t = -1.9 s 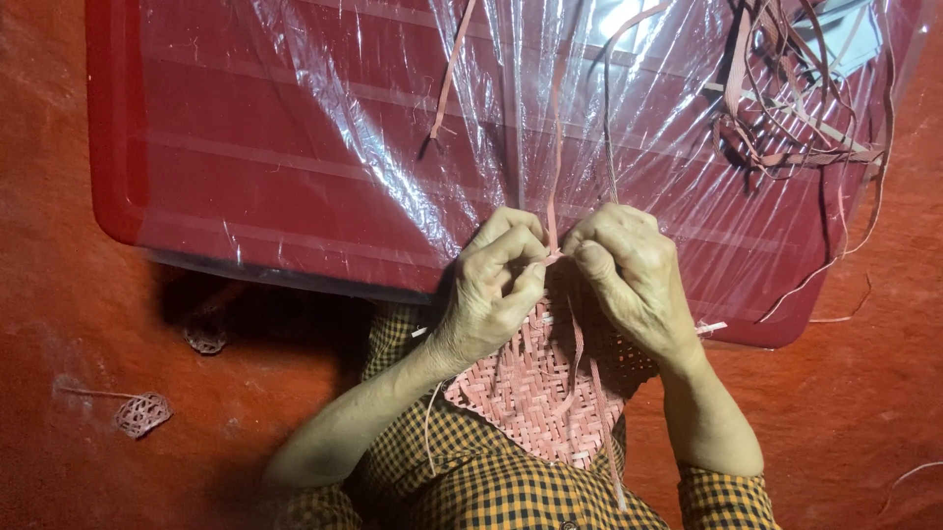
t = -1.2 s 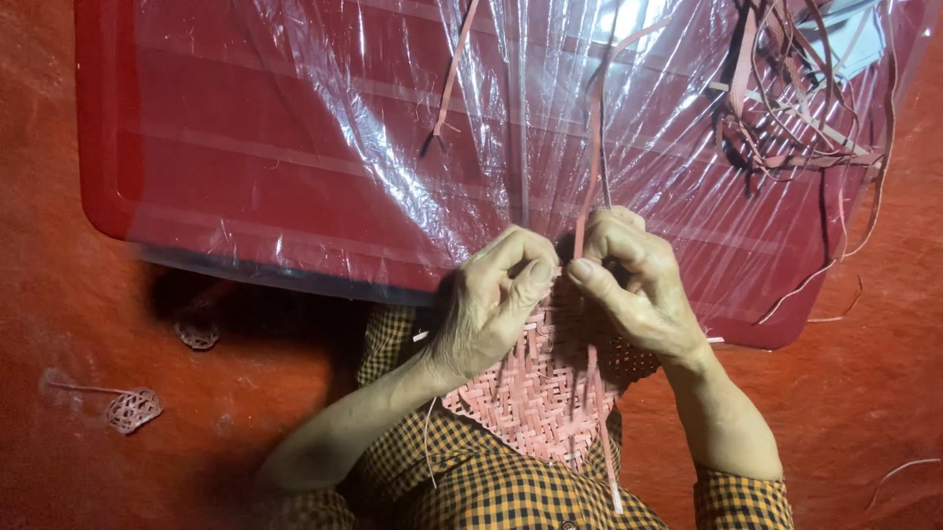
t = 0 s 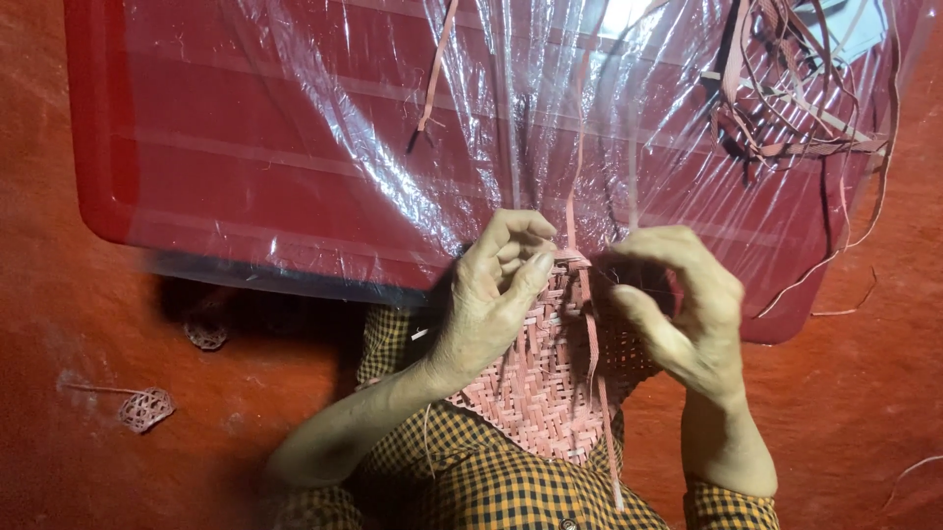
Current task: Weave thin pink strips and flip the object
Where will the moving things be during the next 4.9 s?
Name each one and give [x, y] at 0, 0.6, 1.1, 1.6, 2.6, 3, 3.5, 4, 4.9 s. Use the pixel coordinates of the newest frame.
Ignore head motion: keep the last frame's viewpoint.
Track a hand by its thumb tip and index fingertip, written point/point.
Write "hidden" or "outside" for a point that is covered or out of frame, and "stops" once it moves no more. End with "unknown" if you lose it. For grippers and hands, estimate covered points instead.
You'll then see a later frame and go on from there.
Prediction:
thin pink weaving strip: [578, 162] [572, 162] [570, 162] [569, 195] [571, 250] [566, 233] [572, 221] [628, 192] [582, 406]
left hand: [544, 254]/[550, 234] [563, 256]/[563, 235] [575, 276]/[590, 253] [554, 281]/[574, 268] [564, 274]/[570, 276] [559, 275]/[579, 260] [570, 272]/[591, 254] [548, 265]/[556, 286] [554, 267]/[581, 225]
right hand: [616, 288]/[625, 246] [582, 279]/[589, 251] [590, 277]/[603, 245] [580, 254]/[586, 243] [584, 294]/[583, 279] [583, 293]/[570, 273] [646, 219]/[638, 168] [570, 204]/[593, 225] [562, 328]/[559, 321]

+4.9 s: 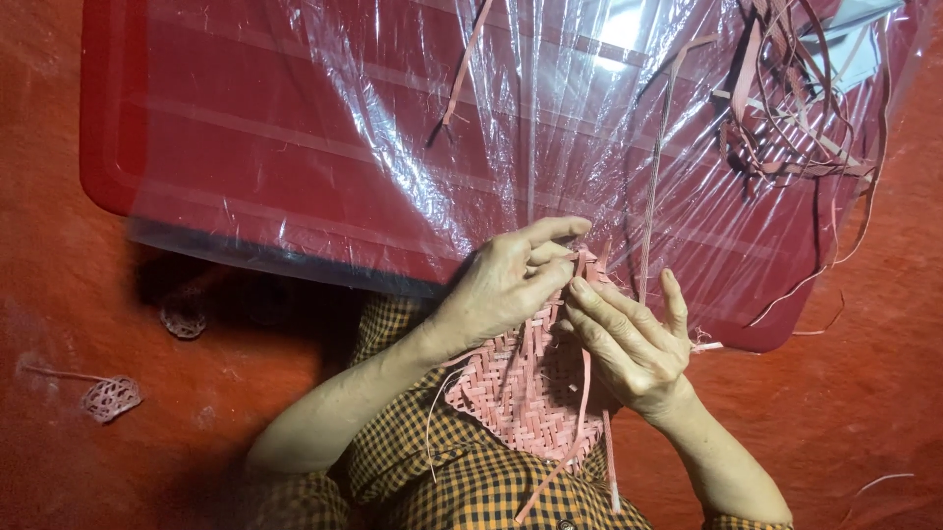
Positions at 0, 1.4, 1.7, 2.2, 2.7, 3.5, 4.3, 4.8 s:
pink woven diamond-shaped mat: [548, 365] [562, 283] [562, 289] [549, 288] [546, 288] [549, 296] [576, 282] [590, 292]
thin pink weaving strip: [585, 397] [620, 332] [692, 230] [676, 84] [673, 83] [651, 103] [712, 93] [738, 125]
left hand: [565, 260]/[592, 221] [557, 134]/[533, 180] [566, 133]/[568, 155] [558, 134]/[552, 152] [564, 135]/[558, 151] [551, 138]/[554, 152] [587, 175]/[599, 171] [613, 190]/[571, 220]
right hand: [568, 321]/[564, 314] [618, 432]/[623, 362] [672, 372]/[663, 374] [601, 192]/[614, 180] [587, 158]/[593, 165] [578, 172]/[581, 187] [654, 149]/[651, 156] [640, 195]/[632, 192]

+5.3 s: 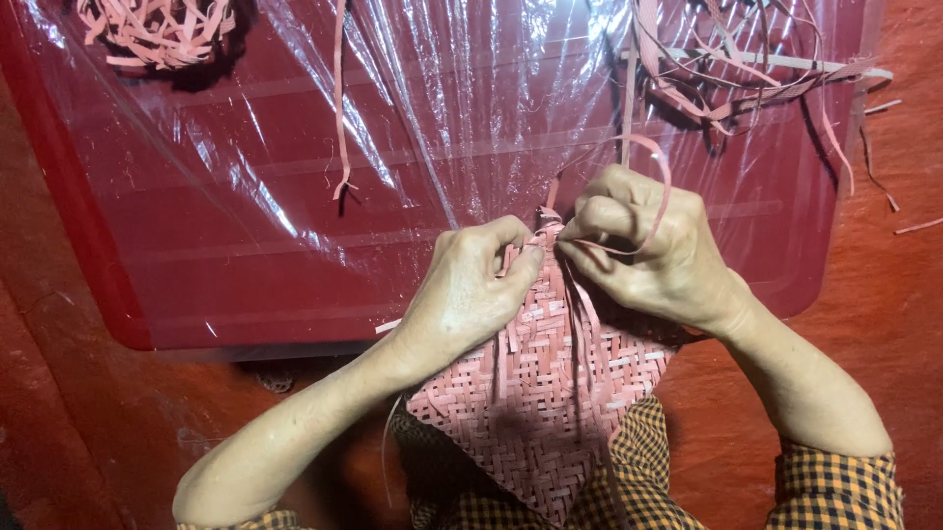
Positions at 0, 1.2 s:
thin pink weaving strip: [659, 153] [610, 136]
left hand: [532, 250]/[542, 270] [527, 254]/[523, 278]

